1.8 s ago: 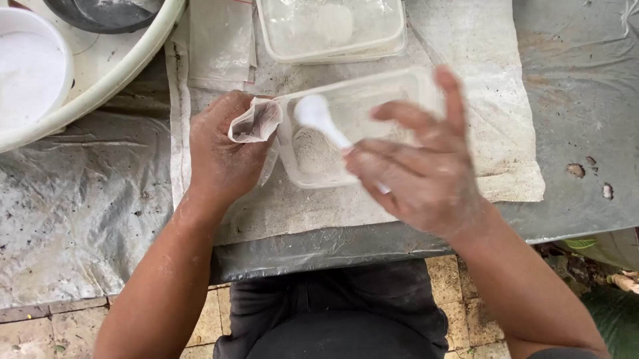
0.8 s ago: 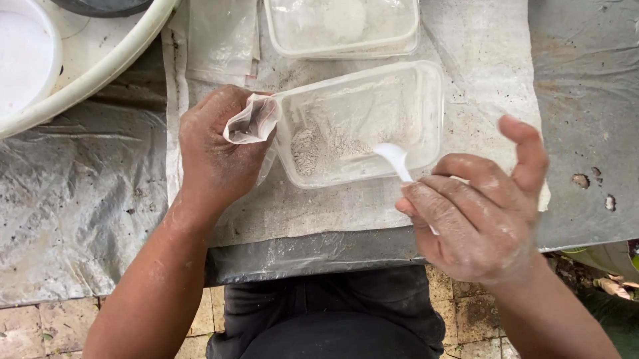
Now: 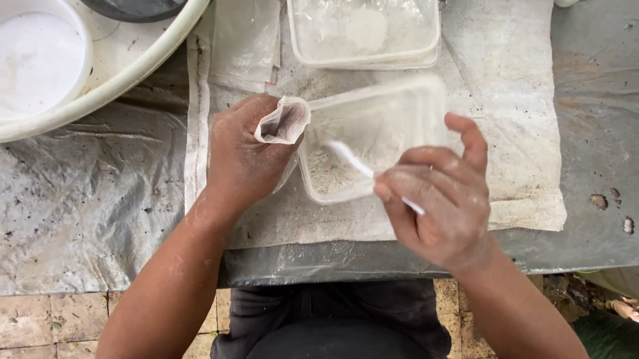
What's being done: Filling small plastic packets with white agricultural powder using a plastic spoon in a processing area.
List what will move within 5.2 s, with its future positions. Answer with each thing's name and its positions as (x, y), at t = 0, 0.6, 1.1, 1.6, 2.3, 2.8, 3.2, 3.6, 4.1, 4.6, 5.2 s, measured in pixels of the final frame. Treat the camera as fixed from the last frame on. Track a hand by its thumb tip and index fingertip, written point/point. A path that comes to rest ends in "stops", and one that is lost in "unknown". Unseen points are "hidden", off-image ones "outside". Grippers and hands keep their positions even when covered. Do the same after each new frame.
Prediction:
white plastic spoon: (367, 173) (414, 106) (390, 115) (381, 104) (379, 118) (373, 127) (405, 114) (343, 155) (379, 123) (388, 122) (321, 160)
small open plastic packet: (284, 124) (294, 112) (283, 123) (273, 132) (274, 137) (282, 144) (294, 148) (299, 156) (293, 149) stops
left hand: (300, 111)/(267, 145) (317, 111)/(300, 132) (306, 127)/(305, 104) (307, 146)/(298, 97) (308, 141)/(287, 102) (312, 147)/(289, 109) (310, 154)/(300, 118) (315, 161)/(307, 120) (300, 139)/(302, 121) (295, 148)/(296, 120) (317, 147)/(294, 114)
right hand: (376, 183)/(380, 183) (454, 99)/(439, 97) (421, 101)/(407, 105) (400, 86)/(390, 84) (399, 111)/(396, 95) (389, 124)/(388, 98) (457, 97)/(455, 71) (385, 184)/(383, 180) (400, 117)/(393, 102) (416, 104)/(412, 87) (368, 194)/(346, 189)

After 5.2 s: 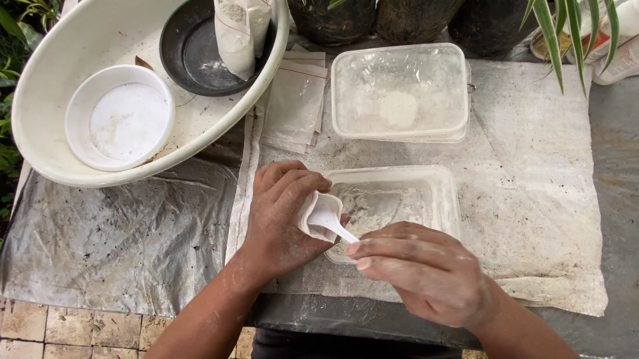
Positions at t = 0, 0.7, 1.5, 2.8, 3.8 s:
white plastic spoon: (346, 235) (420, 197) (386, 194) hidden (442, 233)
small open plastic packet: (321, 216) (287, 192) (316, 207) (320, 209) (321, 211)
left hand: (345, 214)/(328, 186) (323, 200)/(305, 169) (326, 197)/(328, 189) stops
right hand: (386, 271)/(366, 265) (443, 184)/(434, 178) (400, 207)/(398, 191) (446, 240)/(420, 225) (446, 208)/(443, 185)

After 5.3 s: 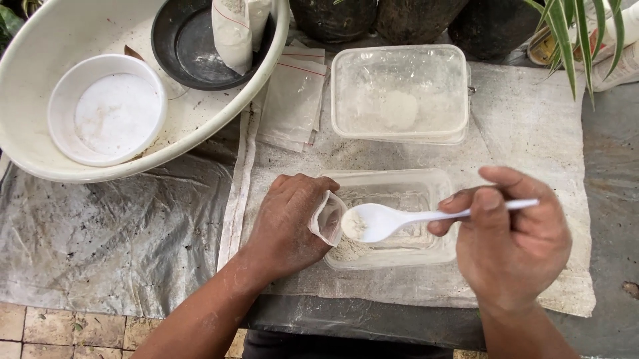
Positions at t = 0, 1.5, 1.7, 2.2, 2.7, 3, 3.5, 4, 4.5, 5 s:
white plastic spoon: (427, 216) (429, 199) (399, 216) (410, 198) (375, 207) (412, 201) (401, 229) (391, 210) (435, 204) (432, 204)
small open plastic packet: (327, 218) (312, 208) (321, 215) (280, 184) (295, 195) (302, 203) (321, 213) stops
left hand: (335, 213)/(336, 190) (333, 215)/(322, 178) (341, 224)/(330, 183) (315, 185)/(298, 165) (330, 217)/(314, 172) (330, 212)/(315, 182) (338, 224)/(330, 191) stops
right hand: (485, 203)/(483, 174) (493, 181)/(487, 158) (446, 226)/(417, 213) (442, 201)/(439, 187) (398, 200)/(392, 188) (454, 185)/(446, 169) (447, 256)/(447, 242) (415, 196)/(406, 183) (499, 185)/(487, 166) (473, 199)/(466, 183)

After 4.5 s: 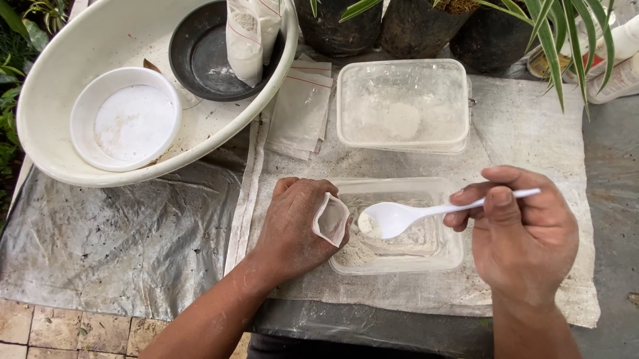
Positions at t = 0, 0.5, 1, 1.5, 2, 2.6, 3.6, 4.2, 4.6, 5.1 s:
white plastic spoon: (436, 210) (434, 210) (391, 224) (407, 223) (356, 242) (402, 209) (371, 228) (392, 215) (415, 211) (404, 234)
small open plastic packet: (332, 219) (331, 221) (331, 221) (332, 221) (330, 220) (304, 201) (333, 219) stops
left hand: (348, 222)/(336, 196) (346, 227)/(336, 196) (344, 225)/(335, 197) (345, 227)/(337, 196) (344, 226)/(335, 201) (330, 212)/(322, 187) (352, 229)/(339, 198) (334, 211)/(334, 194) (335, 215)/(334, 197) (353, 228)/(340, 195)
right hand: (498, 192)/(487, 174) (473, 206)/(466, 190) (414, 204)/(403, 199) (457, 240)/(443, 220) (397, 280)/(391, 262) (427, 206)/(418, 194) (419, 242)/(402, 236) (418, 200)/(410, 190) (453, 191)/(443, 178) (445, 258)/(446, 247)

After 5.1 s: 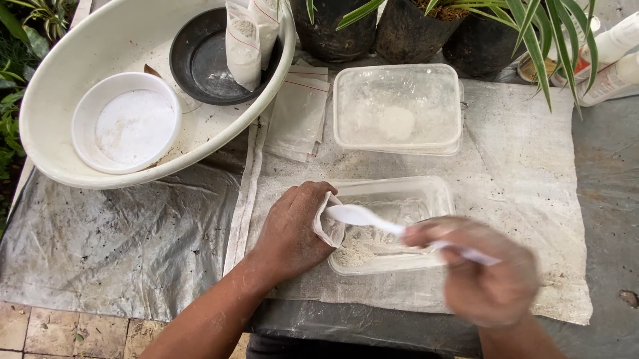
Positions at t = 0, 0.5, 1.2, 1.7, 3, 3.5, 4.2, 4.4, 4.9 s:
white plastic spoon: (399, 231) (387, 221) (369, 228) (389, 220) (386, 224) (427, 212) (403, 207) (382, 213) (401, 215)
small open plastic packet: (329, 220) (330, 220) (329, 220) (330, 220) (331, 219) (331, 220) (282, 189) (321, 210) (324, 214)
left hand: (350, 228)/(337, 196) (332, 210)/(334, 196) (346, 224)/(335, 200) (332, 214)/(333, 196) (335, 216)/(332, 196) (333, 219)/(333, 194) (313, 193)/(303, 181) (342, 218)/(334, 200) (338, 217)/(328, 192)
right hand: (439, 254)/(439, 242) (412, 204)/(403, 193) (416, 252)/(403, 239) (413, 207)/(403, 194) (409, 209)/(398, 199) (482, 194)/(471, 174) (437, 200)/(429, 189) (405, 207)/(395, 194) (434, 194)/(425, 181)

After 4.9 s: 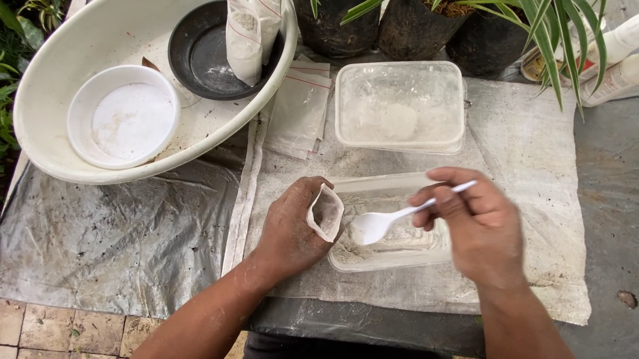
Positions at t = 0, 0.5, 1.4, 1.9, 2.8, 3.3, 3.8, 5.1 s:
white plastic spoon: (403, 213) (407, 228) (420, 206) (439, 209) (435, 210) (413, 213) (394, 217) (392, 221)
small open plastic packet: (326, 212) (333, 217) (330, 216) (336, 220) stops
left hand: (340, 215)/(330, 189) (350, 221)/(339, 197) (331, 211)/(331, 197) (339, 213)/(338, 213) (330, 213)/(335, 201) (333, 215)/(334, 214) (330, 213)/(337, 211) (339, 219)/(341, 204)
right hand: (437, 193)/(429, 180) (454, 251)/(448, 239) (464, 183)/(454, 168) (492, 216)/(488, 191) (495, 204)/(485, 182) (443, 209)/(436, 195) (418, 208)/(410, 192) (417, 206)/(404, 192)

